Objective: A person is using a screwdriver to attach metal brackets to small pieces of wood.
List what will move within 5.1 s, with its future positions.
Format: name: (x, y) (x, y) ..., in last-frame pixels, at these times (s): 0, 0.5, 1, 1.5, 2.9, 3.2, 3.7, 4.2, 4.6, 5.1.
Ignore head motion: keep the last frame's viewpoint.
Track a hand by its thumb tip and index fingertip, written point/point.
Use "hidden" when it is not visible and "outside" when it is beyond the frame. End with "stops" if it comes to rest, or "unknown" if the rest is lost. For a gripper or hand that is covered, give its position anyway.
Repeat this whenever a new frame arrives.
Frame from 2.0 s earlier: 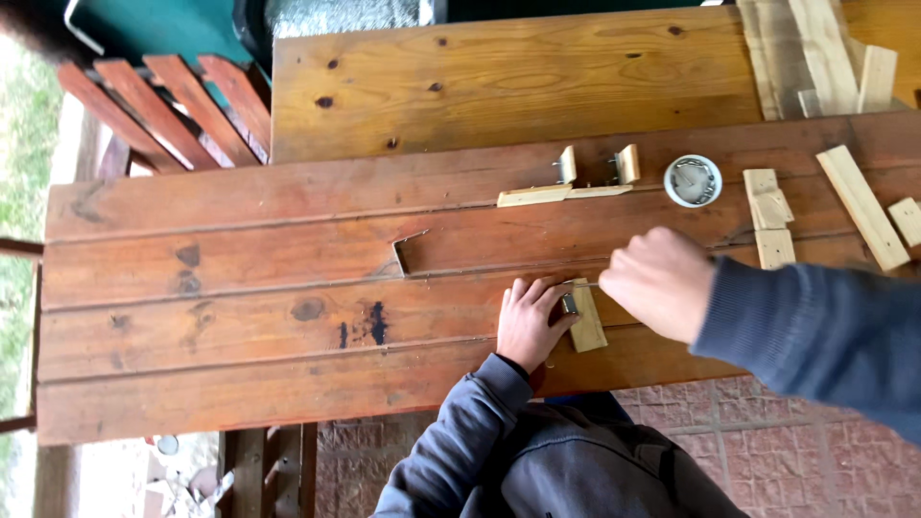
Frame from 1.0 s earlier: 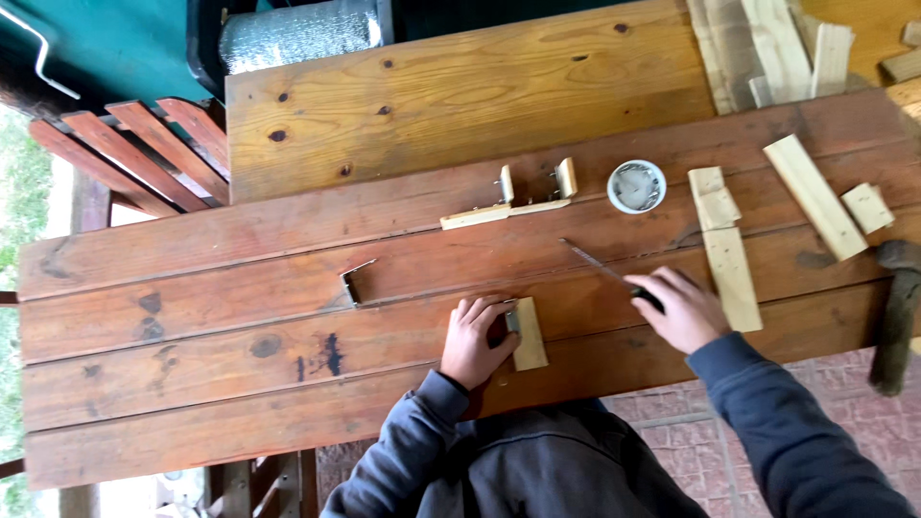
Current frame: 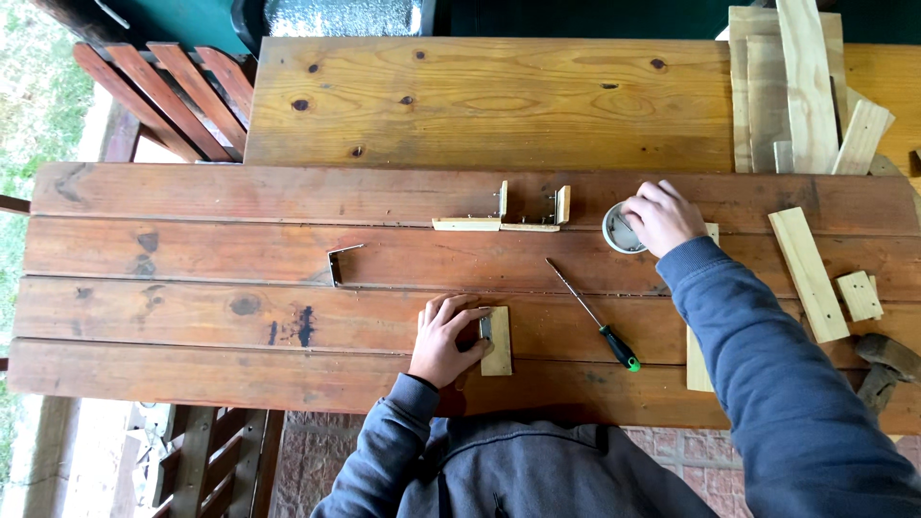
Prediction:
screwdriver with black and green handle: (597, 321) (597, 321) (597, 321) (597, 321) (597, 321) (597, 321) (604, 308) (554, 344) (529, 345) (519, 346)
small metal screw: hidden (584, 235) (486, 329) (483, 337) stops
left hand: (483, 346)/(488, 312) (483, 346)/(486, 313) (481, 341)/(486, 313) (480, 339)/(476, 314) (486, 344)/(480, 332) stops
right hand: (626, 216)/(630, 215) (585, 239)/(590, 232) (494, 331)/(492, 331) (490, 337)/(491, 343) (494, 345)/(488, 332) (500, 347)/(492, 336) (622, 337)/(619, 315) (572, 367)/(551, 340) (548, 365)/(536, 347) (534, 361)/(535, 357)

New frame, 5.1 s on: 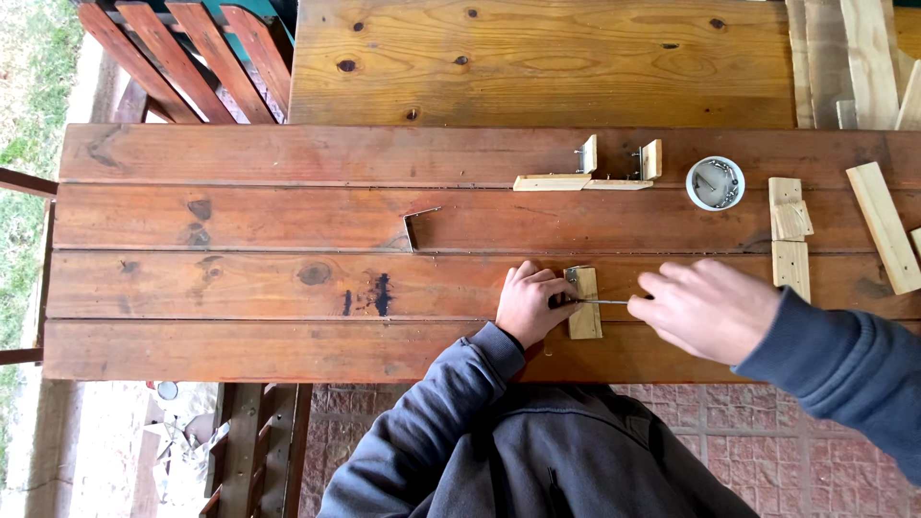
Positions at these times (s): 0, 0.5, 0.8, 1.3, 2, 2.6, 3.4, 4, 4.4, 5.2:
screwdriver with black and green handle: (636, 302) (624, 300) (629, 296) (619, 301) (623, 294) (630, 292) (613, 295) (624, 289) (647, 296) (706, 284)
left hand: (581, 305)/(573, 298) (576, 309)/(574, 298) (576, 309)/(573, 300) (575, 308)/(574, 295) (572, 308)/(570, 299) (576, 302)/(574, 298) (574, 307)/(571, 296) (574, 308)/(572, 299) (570, 304)/(576, 298) (579, 315)/(573, 273)
right hand: (655, 316)/(657, 312) (637, 305)/(641, 311) (630, 293)/(654, 302) (640, 313)/(646, 312) (647, 303)/(651, 308) (634, 315)/(637, 294) (627, 312)/(637, 323) (624, 296)/(636, 307) (647, 306)/(658, 302) (695, 305)/(701, 288)

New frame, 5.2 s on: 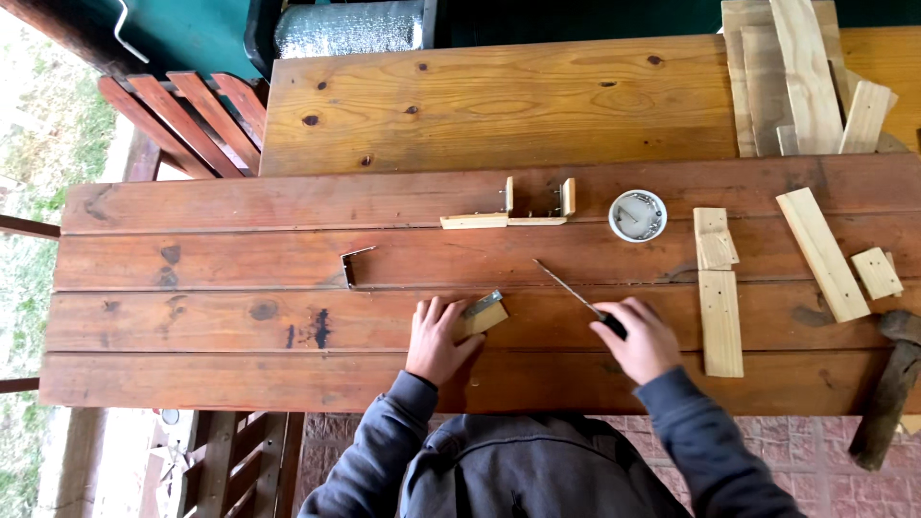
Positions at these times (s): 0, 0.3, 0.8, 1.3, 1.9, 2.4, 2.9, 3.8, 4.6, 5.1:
screwdriver with black and green handle: (587, 304) (582, 303) (586, 257) stops
wood piece with metal bracket: (482, 315) (471, 315) (463, 311) (464, 309) (452, 308) (448, 300) (438, 299) (454, 287) (462, 285) (467, 284)
small square wood block: (719, 249) (719, 249) (680, 237) (600, 264) (499, 302) (481, 313) (475, 315) (468, 314) (475, 310) (478, 311)
left hand: (482, 343)/(470, 304) (471, 334)/(462, 302) (466, 330)/(448, 300) (461, 333)/(448, 300) (443, 330)/(423, 289) (453, 322)/(439, 268) (451, 317)/(438, 294) (446, 317)/(442, 268) (458, 329)/(463, 311) (458, 327)/(470, 311)
right hand: (593, 324)/(596, 307) (606, 306)/(604, 297) (685, 248)/(702, 243) (617, 284)/(622, 251) (517, 312)/(503, 277) (491, 322)/(489, 307) (486, 324)/(486, 311) (481, 323)/(486, 321) (484, 320)/(483, 315) (488, 319)/(486, 319)

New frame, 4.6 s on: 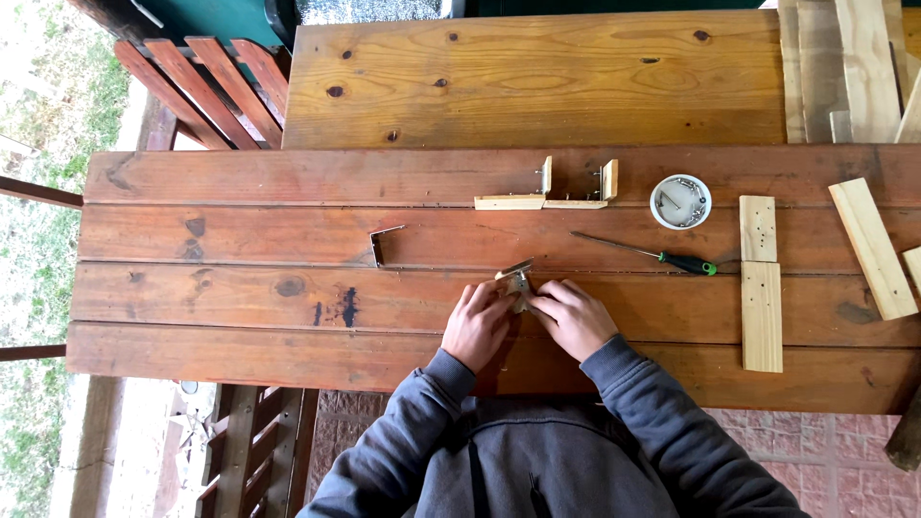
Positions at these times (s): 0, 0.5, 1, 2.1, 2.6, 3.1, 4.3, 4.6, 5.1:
left hand: (505, 316)/(513, 299) (505, 314)/(520, 299) (509, 311)/(523, 302) (505, 328)/(531, 297) (503, 325)/(530, 296) (521, 314)/(529, 297) stops
right hand: (533, 310)/(533, 305) (536, 309)/(535, 308) (537, 307)/(538, 310) (688, 192)/(688, 189) (689, 198)/(691, 189) (682, 194)/(678, 189) (557, 269)/(541, 253) (530, 279)/(531, 255) (526, 275)/(532, 258)

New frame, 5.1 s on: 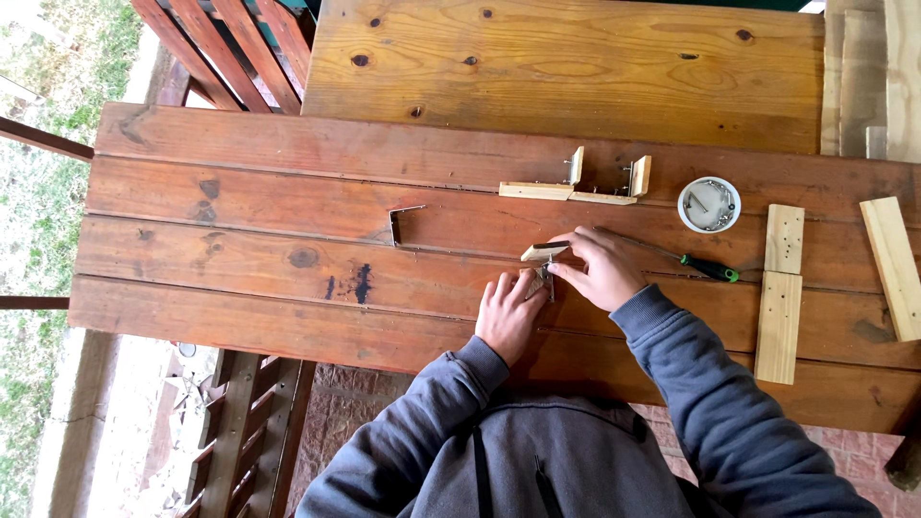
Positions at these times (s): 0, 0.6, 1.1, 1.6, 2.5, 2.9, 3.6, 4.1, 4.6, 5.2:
screwdriver with black and green handle: (675, 256) (675, 256) (675, 256) (675, 256) (675, 256) (675, 256) (675, 256) (667, 258) (680, 274) (612, 268)
small metal screw: hidden hidden (567, 281) (548, 277) (542, 274) (546, 276) (544, 273) stops
left hand: (540, 299)/(545, 293) (542, 302)/(542, 294) (538, 304)/(542, 297) (535, 305)/(542, 294) (538, 302)/(540, 294) (539, 291)/(536, 283) (543, 281)/(538, 276) stops
right hand: (547, 266)/(555, 250) (591, 270)/(574, 262) (567, 284)/(570, 279) (547, 278)/(550, 275) (550, 278)/(549, 282) (547, 296)/(549, 279) (544, 300)/(548, 283) (697, 292)/(700, 265) (693, 274)/(713, 239) (625, 275)/(630, 245)

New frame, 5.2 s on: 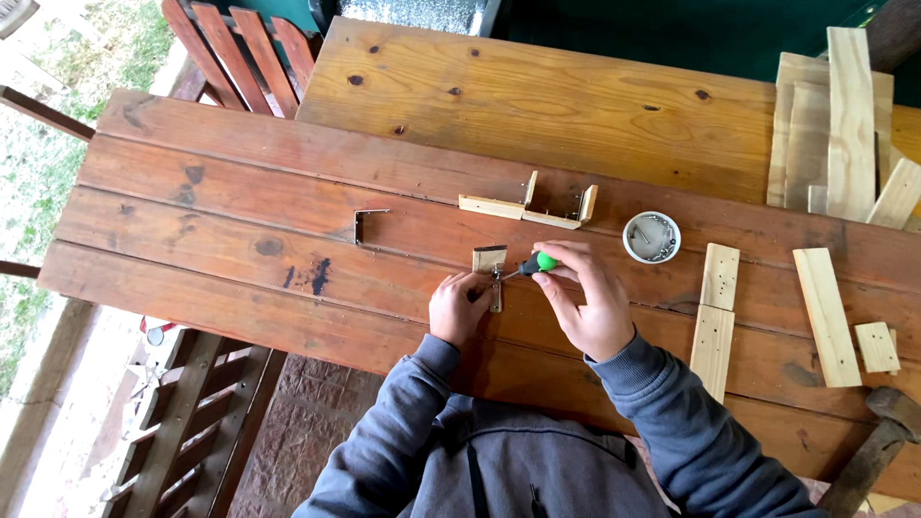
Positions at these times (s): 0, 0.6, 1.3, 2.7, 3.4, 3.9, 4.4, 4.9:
screwdriver with black and green handle: (528, 266) (501, 265) (495, 264) (490, 263) (490, 259) (494, 265) (488, 259) (483, 265)
right hand: (540, 275)/(544, 246) (504, 273)/(495, 246) (495, 270)/(481, 249) (488, 270)/(484, 254) (489, 268)/(487, 253) (484, 273)/(496, 257) (488, 268)/(476, 245) (466, 271)/(476, 254)

